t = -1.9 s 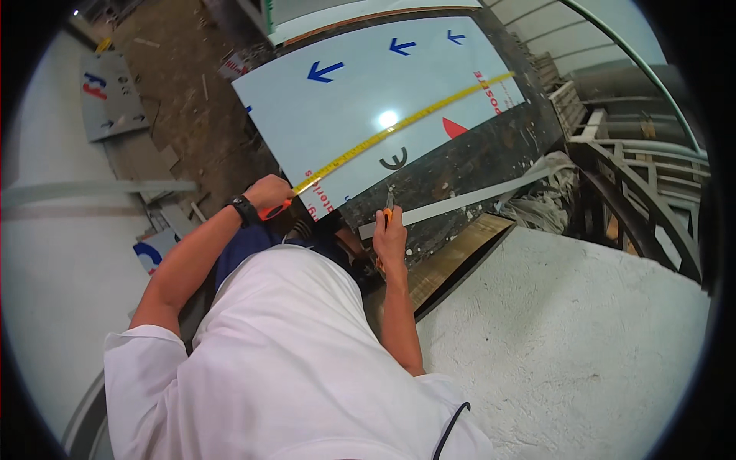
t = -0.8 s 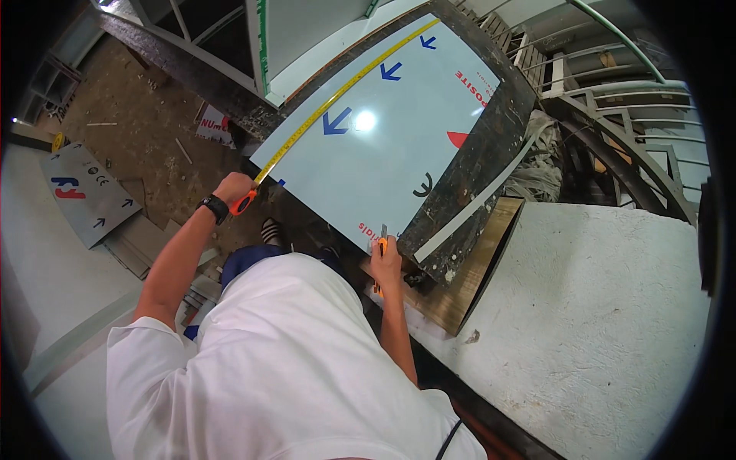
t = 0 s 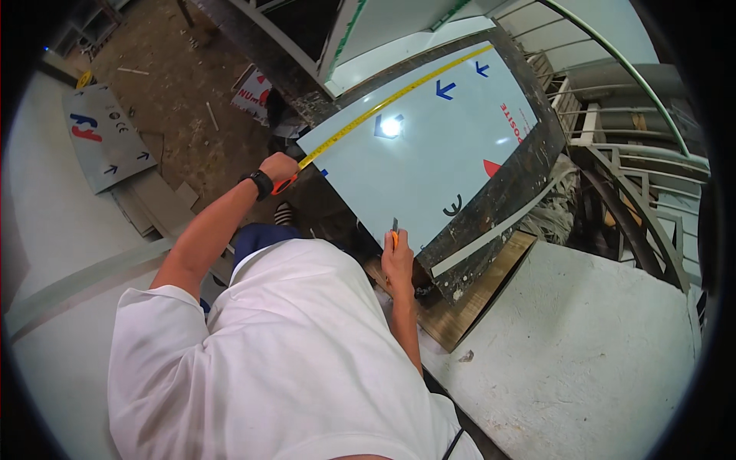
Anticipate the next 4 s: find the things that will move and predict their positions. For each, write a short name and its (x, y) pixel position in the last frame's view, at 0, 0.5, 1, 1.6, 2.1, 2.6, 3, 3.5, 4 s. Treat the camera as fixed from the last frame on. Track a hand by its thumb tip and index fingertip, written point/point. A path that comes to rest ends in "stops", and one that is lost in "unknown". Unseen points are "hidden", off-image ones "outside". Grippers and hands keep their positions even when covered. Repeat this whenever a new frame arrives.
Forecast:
orange utility knife: (394, 237) (344, 163) (329, 148) (327, 148) (326, 148) (324, 148) (323, 148) stops
right hand: (386, 235)/(392, 236) (341, 167)/(349, 167) (327, 152)/(334, 152) stops

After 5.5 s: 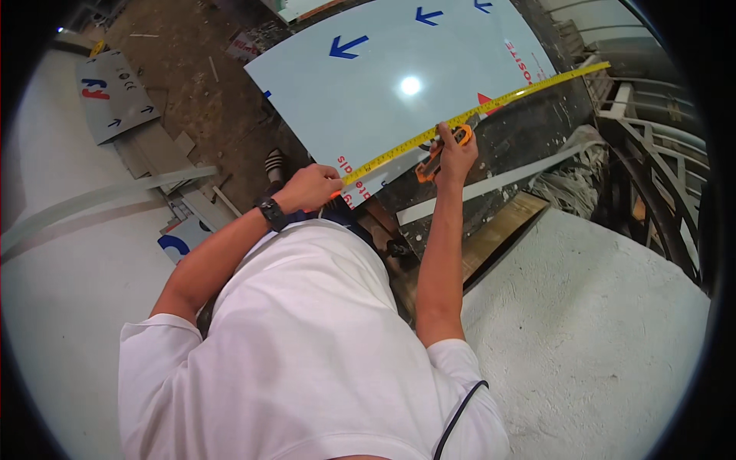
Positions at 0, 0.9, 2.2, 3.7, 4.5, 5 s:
orange tape measure: (333, 193) (334, 211) (331, 205) (352, 177) (488, 212) (479, 211)
orange utility knife: (446, 149) (428, 165) (391, 162) (367, 185) (464, 245) (463, 242)
left hand: (338, 187)/(334, 195) (347, 197)/(344, 201) (334, 195)/(333, 205) (348, 154)/(353, 166) unknown
right hand: (447, 127)/(454, 133) (422, 148)/(430, 151) (372, 156)/(381, 154) (345, 193)/(355, 173) (474, 210)/(495, 211) (463, 210)/(488, 209)

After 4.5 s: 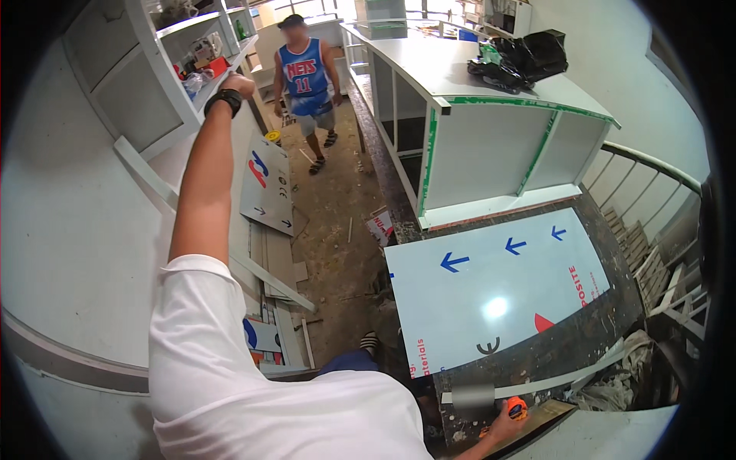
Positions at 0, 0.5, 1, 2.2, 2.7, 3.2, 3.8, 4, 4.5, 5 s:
left hand: (260, 96)/(251, 87) (361, 239)/(361, 243) (412, 342)/(411, 345) (258, 119)/(244, 104) (240, 103)/(237, 103) (240, 96)/(235, 95) (241, 94)/(236, 93) (241, 94)/(235, 92) (264, 118)/(262, 116) (399, 318)/(400, 318)

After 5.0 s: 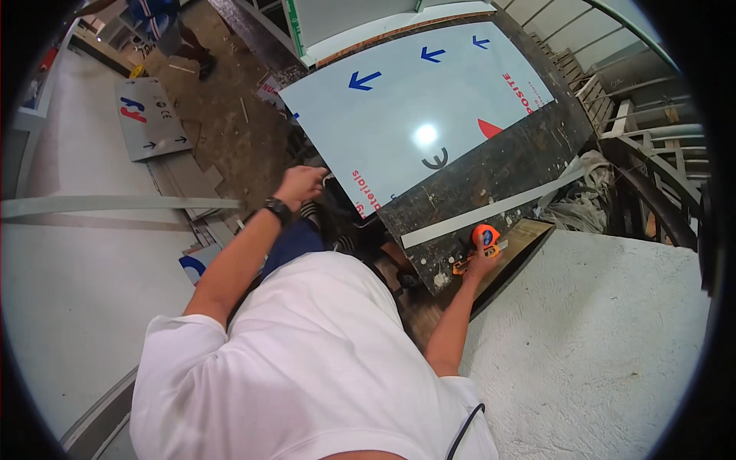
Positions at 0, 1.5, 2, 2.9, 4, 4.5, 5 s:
orange utility knife: (468, 263) (480, 264) (476, 242) (470, 233) (414, 309) (436, 314) (514, 208)
long white aluminum bar: (121, 204) (121, 204) (121, 204) (121, 204) (105, 192) (104, 175) (92, 120)
thin white panel strip: (500, 207) (500, 207) (506, 208) (510, 196) (443, 265) (462, 278) (523, 168)
left hand: (316, 171)/(318, 170) (346, 181)/(342, 182) (295, 194)/(292, 203) (208, 224)/(208, 232) (124, 194)/(129, 213) (129, 191)/(133, 205) (154, 151)/(146, 165)
right hand: (483, 237)/(493, 243) (481, 239)/(492, 249) (459, 222)/(482, 229) (470, 201)/(488, 209) (419, 292)/(422, 295) (444, 296)/(448, 299) (492, 194)/(502, 200)

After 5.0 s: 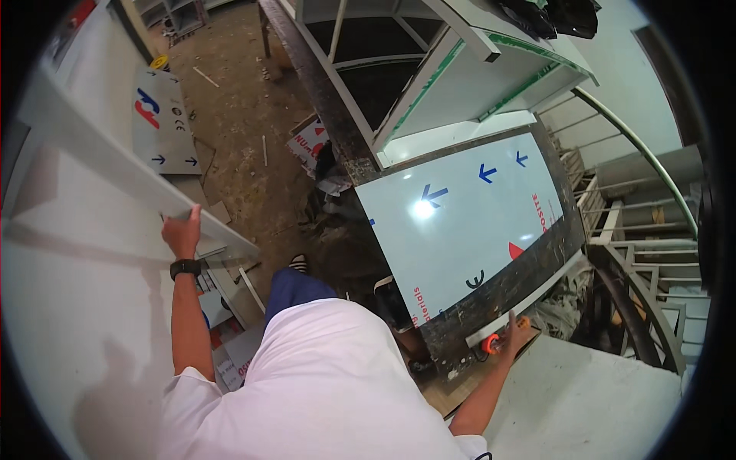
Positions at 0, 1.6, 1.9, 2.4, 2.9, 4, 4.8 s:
orange utility knife: (521, 327) (411, 335) (432, 352) stops
long white aluminum bar: (144, 190) (348, 219) (376, 225) (413, 257) (415, 260) (423, 253) (433, 271)
left hand: (193, 207)/(178, 218) (268, 124)/(269, 125) (330, 155)/(323, 166) (359, 181)/(355, 187) (359, 199)/(351, 193) stops
right hand: (507, 314)/(512, 318) (401, 344)/(413, 324) (421, 360)/(433, 342) stops

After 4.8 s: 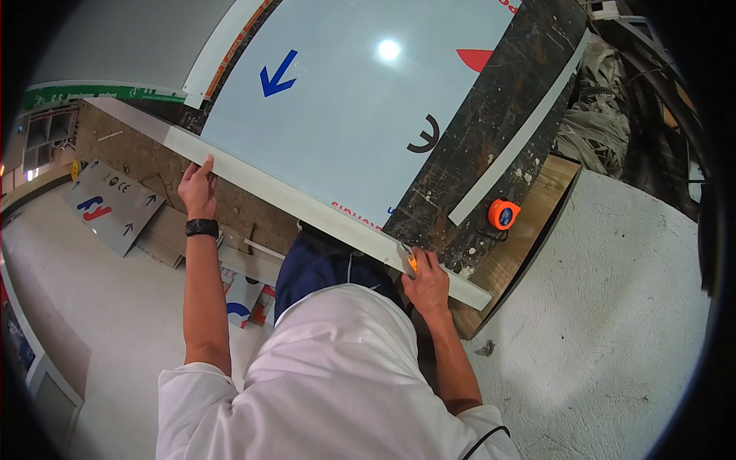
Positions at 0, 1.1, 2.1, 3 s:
long white aluminum bar: (293, 201) (289, 207) (287, 206) (260, 184)

